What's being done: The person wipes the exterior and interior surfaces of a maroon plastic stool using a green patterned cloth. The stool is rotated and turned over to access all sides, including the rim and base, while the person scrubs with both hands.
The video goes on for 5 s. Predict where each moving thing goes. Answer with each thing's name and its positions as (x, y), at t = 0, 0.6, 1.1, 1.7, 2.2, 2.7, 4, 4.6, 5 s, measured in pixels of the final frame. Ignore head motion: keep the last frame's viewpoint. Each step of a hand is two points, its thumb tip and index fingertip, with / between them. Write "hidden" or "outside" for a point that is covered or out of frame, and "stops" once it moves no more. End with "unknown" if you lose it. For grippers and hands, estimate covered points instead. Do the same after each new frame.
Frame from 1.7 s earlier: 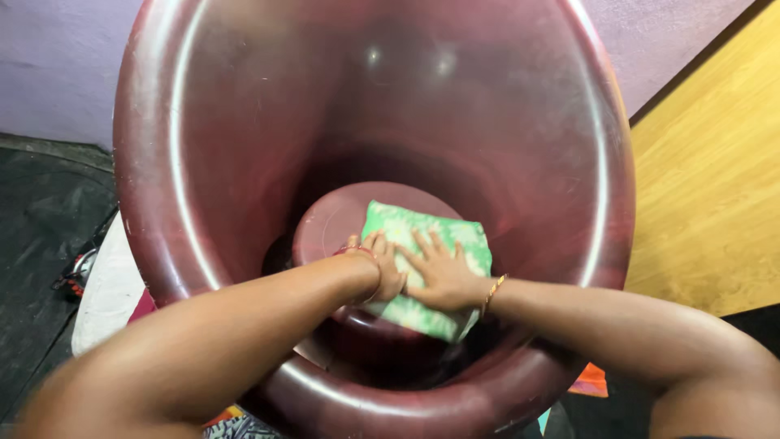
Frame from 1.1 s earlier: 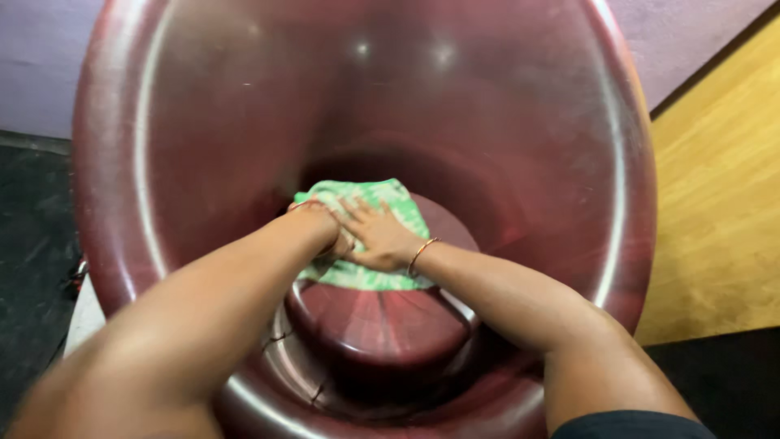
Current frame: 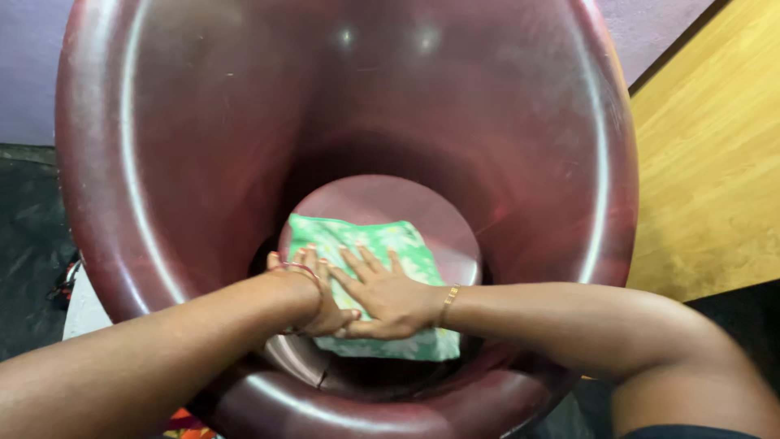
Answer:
green patterned cloth: (368, 287) (389, 219) (361, 252) (304, 240) (250, 224) (226, 220) (226, 90) (179, 56) (148, 141)
left hand: (357, 316)/(324, 256) (379, 231)/(347, 193) (340, 261)/(336, 247) (315, 165)/(285, 152) (296, 144)/(265, 132) (267, 109)/(232, 78) (238, 152)/(258, 93) (192, 146)/(210, 79) (176, 207)/(181, 157)
right hand: (344, 334)/(330, 260) (371, 239)/(366, 193) (338, 290)/(333, 238) (290, 201)/(286, 208) (216, 292)/(222, 288) (198, 265)/(191, 228) (247, 185)/(257, 144) (217, 152)/(215, 98) (186, 249)/(185, 231)

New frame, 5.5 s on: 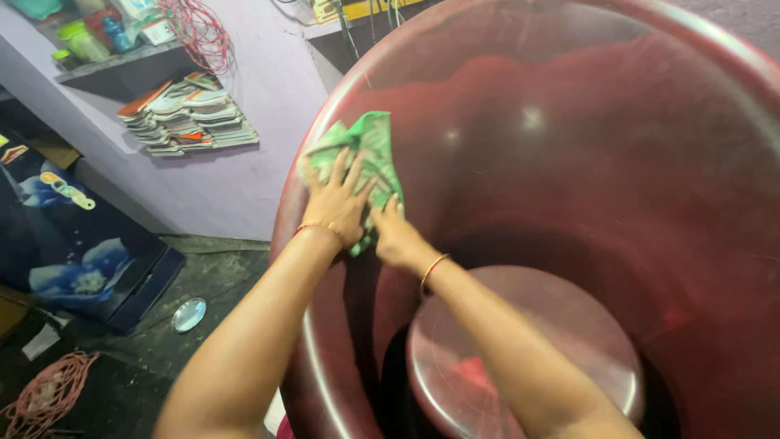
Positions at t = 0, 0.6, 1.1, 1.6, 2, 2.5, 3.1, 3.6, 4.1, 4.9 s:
green patterned cloth: (353, 168) (367, 232) (332, 266) (382, 184) (376, 298) (307, 302) (387, 237) (320, 297) (313, 229) outside
left hand: (358, 220)/(371, 180) (369, 284)/(376, 249) (354, 309)/(348, 282) (380, 236)/(391, 205) (374, 353)/(379, 330) (335, 361)/(331, 308) (377, 283)/(387, 256) (341, 360)/(339, 317) (328, 263)/(313, 220) outside
right hand: (383, 238)/(373, 199) (354, 301)/(348, 281) (360, 307)/(352, 287) (379, 234)/(391, 207) (368, 341)/(362, 344) (337, 371)/(334, 324) (372, 284)/(393, 255) (348, 357)/(346, 309) (328, 274)/(331, 226) outside

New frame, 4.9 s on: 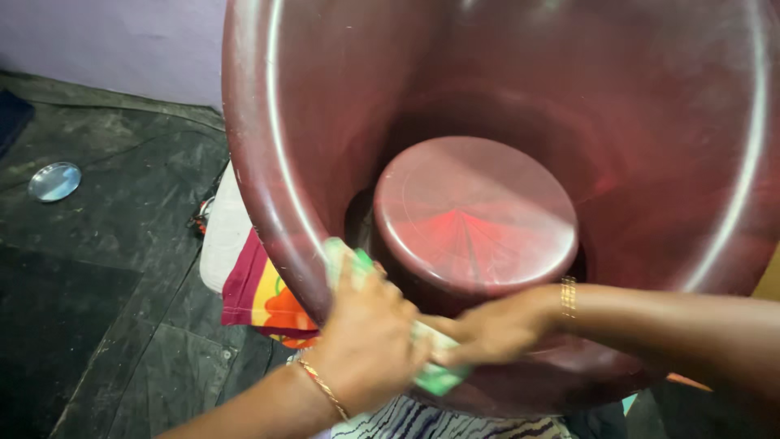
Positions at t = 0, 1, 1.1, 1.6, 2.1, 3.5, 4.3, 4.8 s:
green patterned cloth: (390, 317) (367, 308) (409, 330) (655, 316) (734, 333) (649, 190) (594, 110) (694, 235)
left hand: (426, 338)/(400, 317) (386, 333)/(372, 301) (428, 374)/(412, 326) (665, 375)/(649, 280) (742, 414)/(738, 348) (670, 243)/(648, 194) (639, 162)/(610, 113) (711, 277)/(682, 247)
right hand: (438, 358)/(413, 312) (400, 377)/(399, 304) (447, 396)/(435, 324) (682, 298)/(682, 270) (710, 320)/(706, 260) (684, 216)/(669, 183) (622, 127)/(609, 93) (714, 259)/(708, 215)

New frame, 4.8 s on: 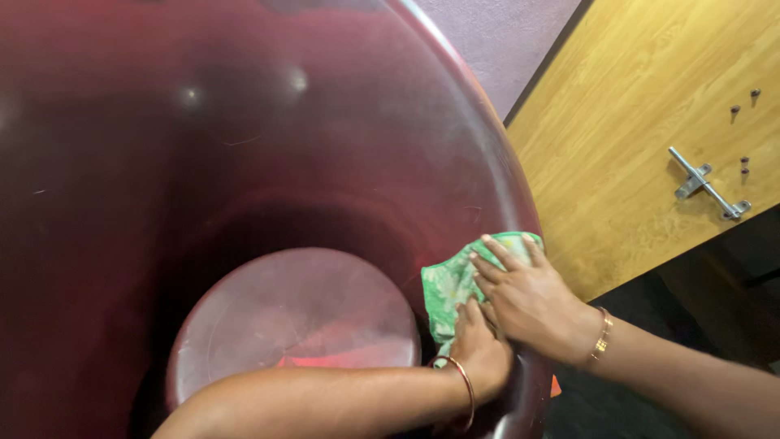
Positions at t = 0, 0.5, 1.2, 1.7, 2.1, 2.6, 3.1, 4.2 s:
green patterned cloth: (473, 287) (485, 295) (409, 138) (413, 134) (463, 228) (498, 334) (378, 184) (357, 129)
left hand: (497, 319)/(473, 295) (518, 334)/(483, 289) (443, 173)/(418, 127) (436, 184)/(427, 145) (475, 274)/(459, 235) (509, 383)/(496, 342) (413, 203)/(377, 178) (360, 188)/(348, 137)
right hand: (489, 308)/(474, 269) (502, 311)/(486, 274) (433, 135)/(427, 89) (436, 141)/(424, 91) (478, 263)/(467, 216) (521, 361)/(496, 323) (406, 199)/(382, 170) (379, 150)/(382, 105)

